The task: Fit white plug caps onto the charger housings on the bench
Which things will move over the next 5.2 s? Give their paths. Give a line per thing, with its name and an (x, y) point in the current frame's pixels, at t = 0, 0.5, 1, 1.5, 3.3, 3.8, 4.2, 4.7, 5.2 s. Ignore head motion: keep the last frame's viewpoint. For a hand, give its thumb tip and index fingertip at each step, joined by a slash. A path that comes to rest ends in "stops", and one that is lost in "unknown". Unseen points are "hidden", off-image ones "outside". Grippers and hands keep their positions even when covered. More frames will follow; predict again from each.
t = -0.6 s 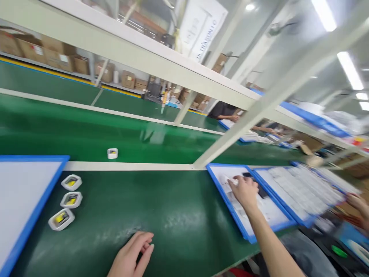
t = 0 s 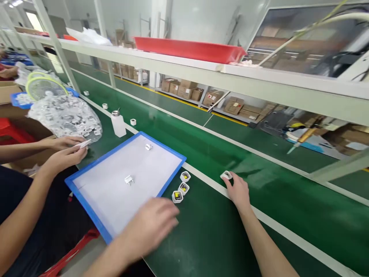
white charger housing: (226, 176) (216, 248) (216, 248) (216, 257) outside outside outside outside outside
white two-pin plug cap: (129, 180) (152, 185) outside (228, 256) (237, 270) outside outside outside outside
circuit board with yellow transformer: (226, 175) (218, 249) stops
left hand: (173, 222)/(177, 214) (156, 191)/(152, 186) (221, 273)/(223, 241) (221, 261)/(219, 256) outside/(227, 253) unknown
right hand: (223, 174)/(227, 172) (223, 254)/(227, 234) outside (226, 257)/(221, 252) outside/(229, 276) outside unknown

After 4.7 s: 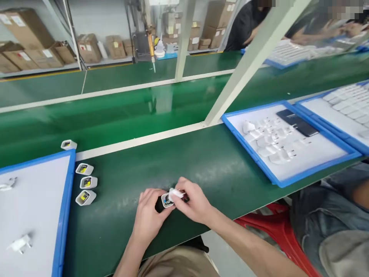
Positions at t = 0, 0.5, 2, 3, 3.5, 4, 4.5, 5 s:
white two-pin plug cap: (176, 194) (172, 191) (175, 172) stops
circuit board with yellow transformer: (132, 189) (132, 189) (163, 193) (159, 193) (159, 193) stops
right hand: (171, 193)/(174, 193) (168, 192)/(169, 189) (168, 201)/(162, 195) (168, 192)/(161, 190) (163, 208)/(159, 195) (161, 202)/(162, 197) (162, 201)/(162, 198) (161, 204)/(160, 196)

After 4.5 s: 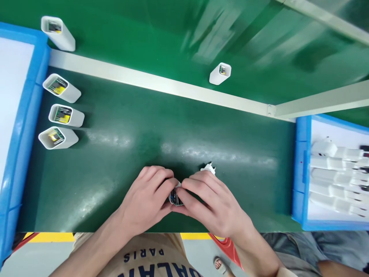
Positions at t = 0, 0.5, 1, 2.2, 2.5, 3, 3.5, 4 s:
white two-pin plug cap: (208, 168) (208, 168) (209, 173) (240, 182) (248, 176) (221, 156) (185, 145) (181, 144)
white charger housing: (220, 73) (220, 73) (220, 73) (266, 109) (276, 118) (179, 148) (173, 147) (173, 145)
left hand: (175, 193)/(177, 186) (179, 195)/(177, 185) (184, 204)/(179, 184) (318, 114)/(320, 99) (274, 124)/(290, 108) (182, 156)/(181, 141) (179, 149)/(176, 143) (179, 147)/(175, 143)
right hand: (177, 204)/(177, 198) (173, 205)/(175, 193) (205, 177)/(208, 161) (242, 182)/(232, 175) (246, 182)/(237, 171) (225, 156)/(228, 141) (185, 147)/(180, 140) (182, 146)/(176, 140)

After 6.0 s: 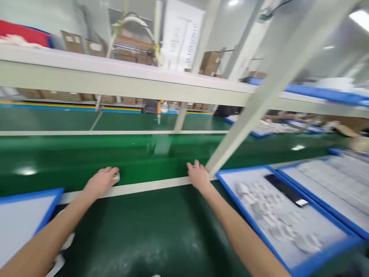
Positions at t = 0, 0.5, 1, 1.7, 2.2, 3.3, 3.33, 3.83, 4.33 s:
white charger housing: (126, 198) (120, 216) (119, 219) (119, 219) (119, 219) (116, 227) stops
white charger housing: (116, 176) (100, 234) (107, 233) stops
white two-pin plug cap: outside outside outside outside (100, 248) (123, 222) stops
left hand: (118, 177)/(119, 174) (112, 243)/(112, 217) (42, 175)/(38, 171) outside (94, 258)/(95, 244) (124, 227)/(121, 223) stops
right hand: (191, 171)/(189, 166) (124, 220)/(121, 207) (134, 203)/(137, 192) (131, 206)/(136, 192) (120, 240)/(110, 233) (121, 221)/(120, 224) (120, 222)/(120, 224) (121, 221)/(122, 226) (122, 222)/(125, 229)

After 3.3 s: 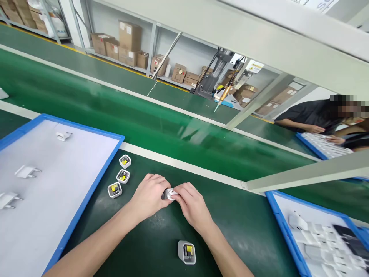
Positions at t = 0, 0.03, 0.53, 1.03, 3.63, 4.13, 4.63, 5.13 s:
white charger housing: (158, 195) (158, 195) (158, 195) (158, 195) (158, 195) (158, 195) (184, 200) (185, 204)
white two-pin plug cap: (8, 200) (8, 200) (8, 200) hidden (50, 196) (196, 214) (210, 203) (197, 204)
left hand: (171, 198)/(169, 193) (171, 198)/(169, 193) (169, 197)/(168, 193) (168, 197)/(168, 192) (68, 200)/(69, 191) (163, 213)/(168, 193) (186, 203)/(184, 196) (187, 207)/(184, 203)
right hand: (174, 193)/(172, 195) (174, 193)/(172, 195) (174, 193)/(172, 197) (173, 193)/(173, 200) (263, 235)/(266, 222) (198, 206)/(194, 209) (213, 202)/(205, 197) (199, 206)/(192, 204)

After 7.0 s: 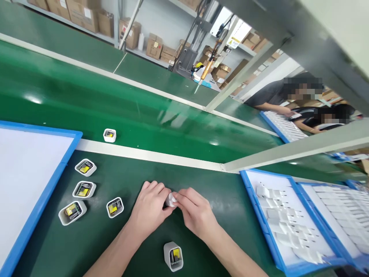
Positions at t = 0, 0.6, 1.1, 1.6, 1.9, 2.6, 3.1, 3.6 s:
white charger housing: (110, 135) (110, 135) (110, 135) (110, 135) (110, 135) (110, 135) (183, 147) (166, 208)
white two-pin plug cap: (174, 199) (178, 205) (180, 205) (181, 205) hidden hidden hidden hidden
left hand: (170, 200)/(169, 199) (178, 213)/(168, 211) (178, 216)/(170, 215) (176, 215)/(172, 210) (171, 211)/(169, 203) (179, 201)/(176, 207) (140, 224)/(138, 204) outside
right hand: (180, 200)/(171, 200) (175, 208)/(176, 208) (177, 213)/(183, 204) (180, 212)/(184, 204) (317, 227)/(305, 224) (358, 220)/(335, 218) (178, 147)/(181, 141) (176, 217)/(169, 191)

